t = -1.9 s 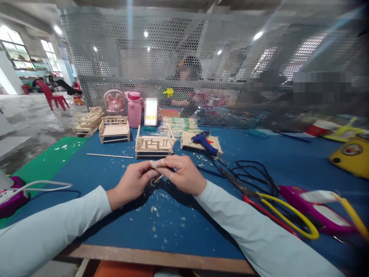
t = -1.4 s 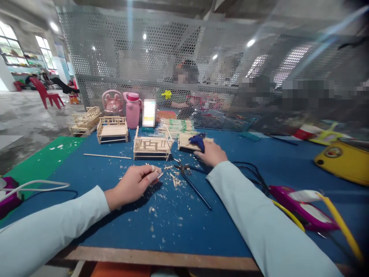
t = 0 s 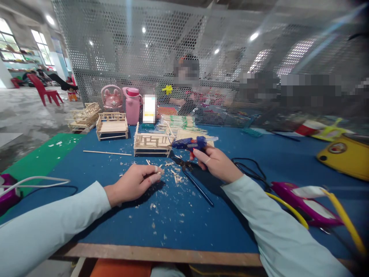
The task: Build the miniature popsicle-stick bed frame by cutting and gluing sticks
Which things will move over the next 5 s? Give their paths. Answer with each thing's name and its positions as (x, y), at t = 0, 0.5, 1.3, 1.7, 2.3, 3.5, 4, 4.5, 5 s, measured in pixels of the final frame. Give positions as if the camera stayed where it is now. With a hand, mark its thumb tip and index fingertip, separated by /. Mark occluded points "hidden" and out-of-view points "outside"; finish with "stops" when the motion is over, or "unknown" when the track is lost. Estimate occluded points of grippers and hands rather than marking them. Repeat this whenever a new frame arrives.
blue hot glue gun: (193, 144) (192, 143) (192, 144) (192, 144) (194, 143) hidden hidden (202, 137) (202, 137)
short wooden stick piece: hidden hidden hidden hidden hidden hidden hidden (169, 158) (171, 142)
left hand: (160, 176)/(164, 178) (160, 177)/(164, 179) (161, 177)/(164, 179) (161, 177)/(164, 180) (160, 177)/(164, 180) (160, 175)/(158, 182) (163, 161)/(162, 163) (170, 161)/(165, 170) (169, 162)/(166, 174)

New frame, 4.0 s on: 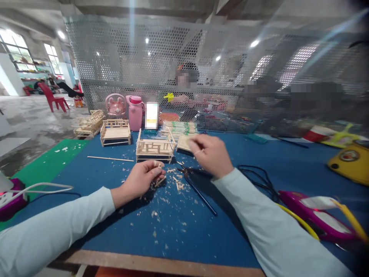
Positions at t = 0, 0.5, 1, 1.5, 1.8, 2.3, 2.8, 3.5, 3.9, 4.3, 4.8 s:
short wooden stick piece: hidden (170, 164) (172, 148) (171, 148) (171, 148) (171, 149) (171, 148) hidden hidden hidden hidden
left hand: (164, 168)/(164, 170) (171, 168)/(167, 177) (170, 169)/(168, 181) (171, 171)/(170, 181) (171, 172)/(170, 181) (171, 172)/(170, 181) (171, 172)/(170, 181) (167, 167)/(169, 170) unknown
right hand: (189, 143)/(187, 143) (171, 165)/(169, 168) (175, 151)/(174, 152) (173, 151)/(172, 153) (173, 151)/(172, 152) (176, 153)/(172, 151) (176, 153)/(171, 150) (182, 150)/(177, 144) (175, 162)/(174, 158) (178, 161)/(174, 161) (183, 150)/(187, 157)

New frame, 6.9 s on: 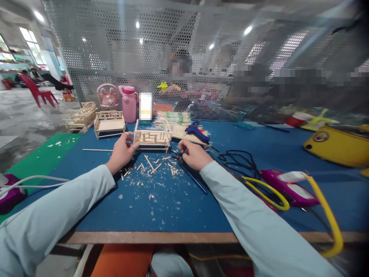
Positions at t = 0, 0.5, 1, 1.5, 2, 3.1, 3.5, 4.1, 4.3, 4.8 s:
blue hot glue gun: (197, 132) (197, 132) (197, 132) (197, 132) (197, 132) (204, 131) (207, 131) (193, 142) stops
small cut wooden stick: hidden hidden hidden (168, 150) (161, 160) (162, 168) (163, 170) stops
left hand: (138, 144)/(133, 135) (138, 142)/(136, 136) (134, 145)/(133, 132) (155, 156)/(157, 151) (162, 165)/(163, 168) (160, 168)/(159, 172) (162, 169)/(160, 174) unknown
right hand: (185, 155)/(179, 151) (177, 143)/(187, 154) (159, 161)/(157, 162) (172, 152)/(170, 153) (160, 161)/(164, 155) (200, 135)/(203, 126) (205, 131)/(204, 140) (194, 146)/(197, 154) (191, 147)/(194, 153) (191, 146)/(195, 155)

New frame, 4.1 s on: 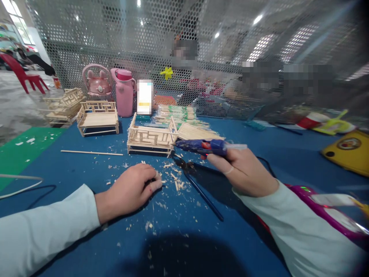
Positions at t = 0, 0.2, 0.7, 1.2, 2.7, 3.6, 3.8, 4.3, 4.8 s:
blue hot glue gun: (205, 147) (203, 146) (201, 146) (226, 137) (202, 131) stops
small cut wooden stick: (163, 182) (163, 182) (163, 182) (164, 181) (174, 148) (173, 140) (173, 140) (172, 139) hidden
right hand: (207, 154)/(208, 163) (203, 154)/(204, 162) (202, 153)/(205, 163) (224, 144)/(221, 154) (178, 147)/(178, 151) (176, 142)/(180, 148) (177, 141)/(180, 147) (176, 142)/(179, 147) (184, 143)/(182, 145)

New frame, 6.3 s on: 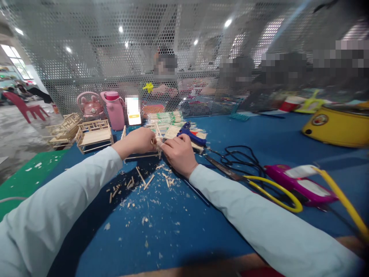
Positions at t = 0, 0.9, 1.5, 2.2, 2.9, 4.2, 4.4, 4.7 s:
right hand: (162, 146)/(158, 145) (170, 148)/(164, 140) (165, 154)/(160, 150) (159, 149)/(159, 150) stops

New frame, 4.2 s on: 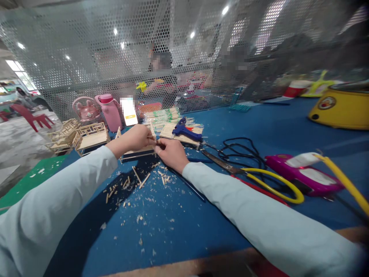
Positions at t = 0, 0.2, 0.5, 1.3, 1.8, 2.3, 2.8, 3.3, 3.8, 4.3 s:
miniature stick bed frame with tall posts: (138, 152) (139, 152) (137, 150) (137, 145) stops
left hand: (155, 143)/(147, 146) (155, 143)/(147, 146) (152, 147)/(147, 146) (115, 135)/(116, 129) (121, 160)/(125, 158) (123, 159)/(119, 173) (124, 163)/(131, 160) (121, 161)/(127, 162) (125, 162)/(127, 169) (116, 156)/(124, 163)
right hand: (156, 147)/(156, 148) (156, 146)/(156, 148) (154, 147)/(157, 150) (166, 138)/(174, 144) (161, 163)/(158, 162) (167, 146)/(179, 158) (170, 149)/(169, 149) (171, 152)/(167, 151) (162, 162)/(166, 164) (161, 162)/(159, 160)

